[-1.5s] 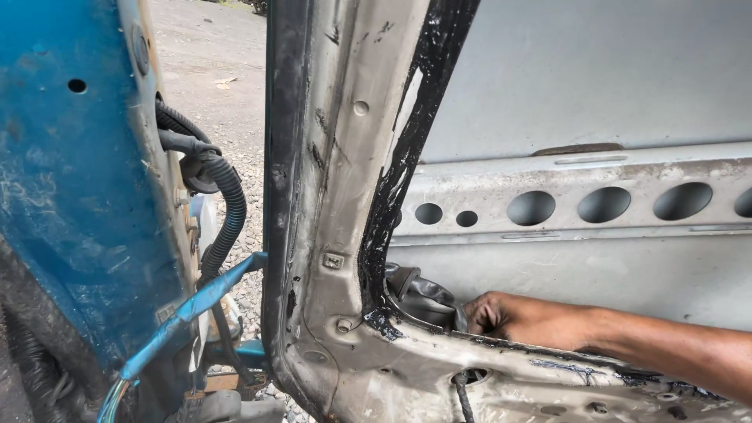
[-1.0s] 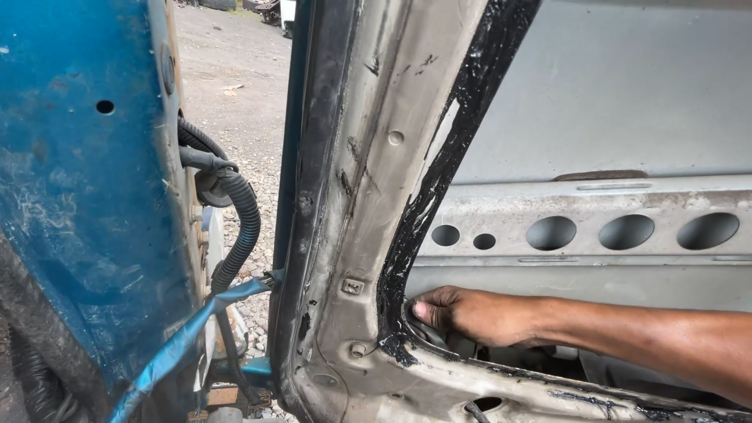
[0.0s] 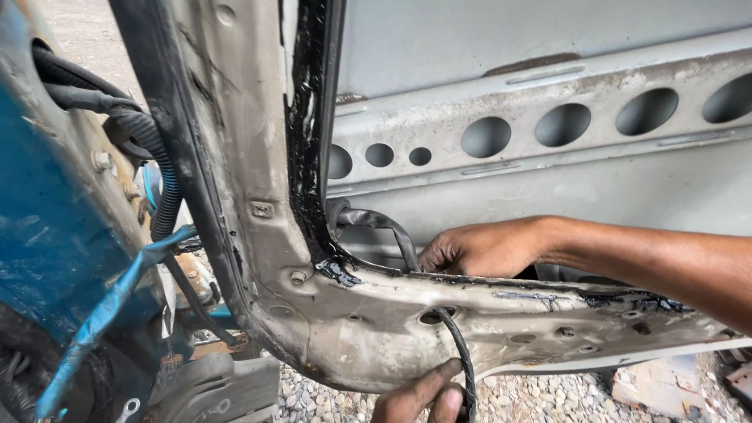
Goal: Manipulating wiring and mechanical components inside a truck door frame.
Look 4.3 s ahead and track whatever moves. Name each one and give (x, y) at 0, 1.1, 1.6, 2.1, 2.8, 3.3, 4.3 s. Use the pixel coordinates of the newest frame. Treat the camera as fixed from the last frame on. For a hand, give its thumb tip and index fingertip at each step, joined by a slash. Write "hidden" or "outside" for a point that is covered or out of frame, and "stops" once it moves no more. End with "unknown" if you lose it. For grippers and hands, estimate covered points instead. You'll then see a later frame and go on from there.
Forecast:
black door wiring harness: (456, 335) (471, 374) (462, 364) (459, 356) (401, 338) (417, 321) (455, 390)
left hand: (447, 386)/(451, 362) outside (450, 420)/outside (444, 403)/outside (444, 347)/(424, 358) (470, 319)/(462, 370) (450, 364)/(448, 337)
right hand: (445, 299)/(424, 305) outside unknown

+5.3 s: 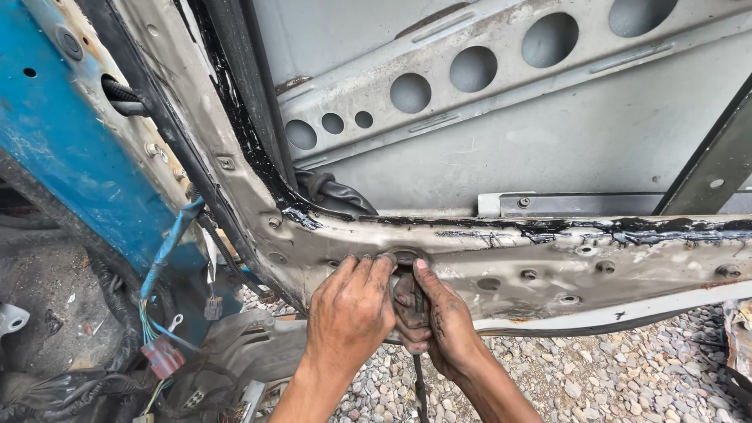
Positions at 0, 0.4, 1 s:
left hand: (378, 284)/(383, 260) (390, 275)/(398, 254) (391, 281)/(405, 257)

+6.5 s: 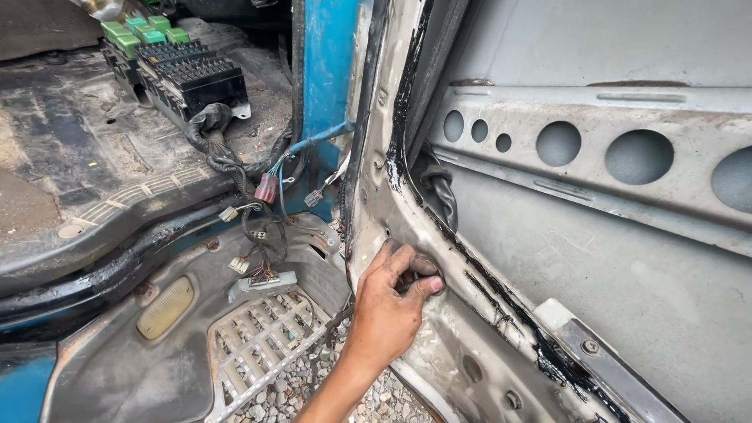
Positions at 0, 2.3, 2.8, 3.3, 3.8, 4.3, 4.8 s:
black door wiring harness: (411, 277) (408, 297) (407, 306) (406, 313) (407, 313) (395, 307) (392, 301)
left hand: (439, 284)/(429, 276) (401, 278)/(402, 270) unknown

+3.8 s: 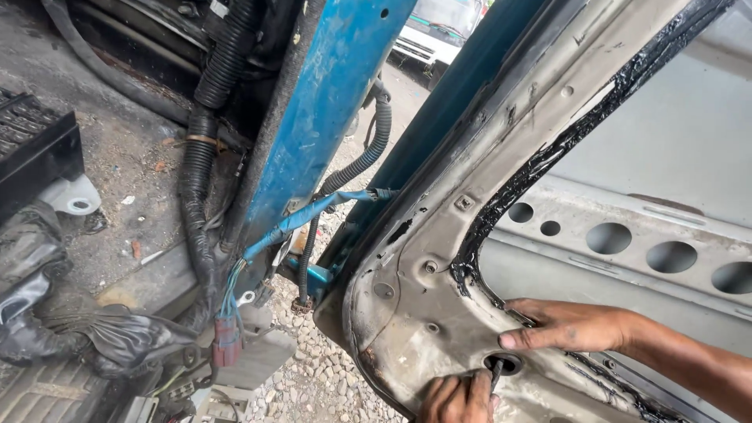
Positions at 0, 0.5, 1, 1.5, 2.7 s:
black door wiring harness: (495, 376) (497, 381) (496, 378) (508, 386) (495, 381)
right hand: (516, 344)/(503, 314) (496, 339)/(492, 300) (493, 348)/(476, 304) (496, 350)/(542, 344) (527, 326)/(506, 288)

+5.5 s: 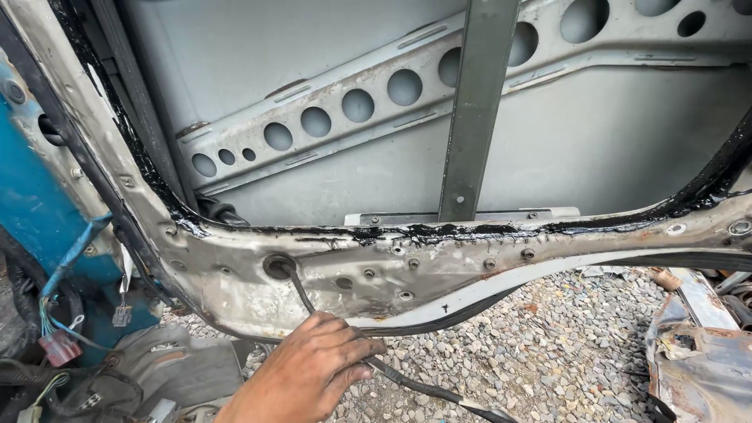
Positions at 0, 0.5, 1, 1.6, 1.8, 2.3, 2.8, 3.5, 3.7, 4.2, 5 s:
black door wiring harness: (382, 368) (403, 351) (422, 323) (423, 339) (427, 300) (411, 263) (409, 262) (413, 248) (433, 267) (447, 286) (520, 291)
left hand: (368, 377)/(371, 349) (389, 346)/(386, 343) (392, 321)/(388, 303) (400, 344)/(391, 334) (406, 306)/(404, 298) (402, 275)/(390, 262) (399, 265)/(375, 254) (400, 254)/(370, 241) (398, 261)/(371, 241) (404, 266)/(370, 243) (689, 364)/(628, 355)

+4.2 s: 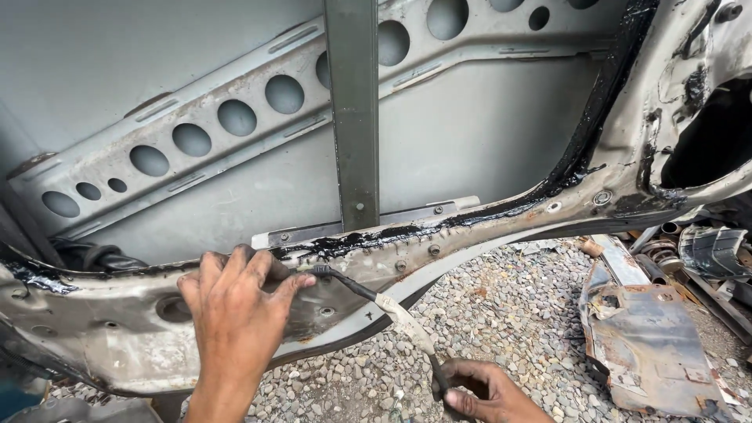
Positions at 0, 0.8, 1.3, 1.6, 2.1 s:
black door wiring harness: (367, 294) (427, 290) (445, 262) (442, 257) (438, 250)
left hand: (312, 284)/(271, 265) (579, 333)/(531, 333) (562, 234)/(542, 222) (556, 229)/(534, 220) (545, 228)/(530, 211)
right hand: (446, 399)/(435, 389) (596, 346)/(588, 312) (597, 233)/(603, 214) (585, 228)/(596, 210) (573, 228)/(588, 208)

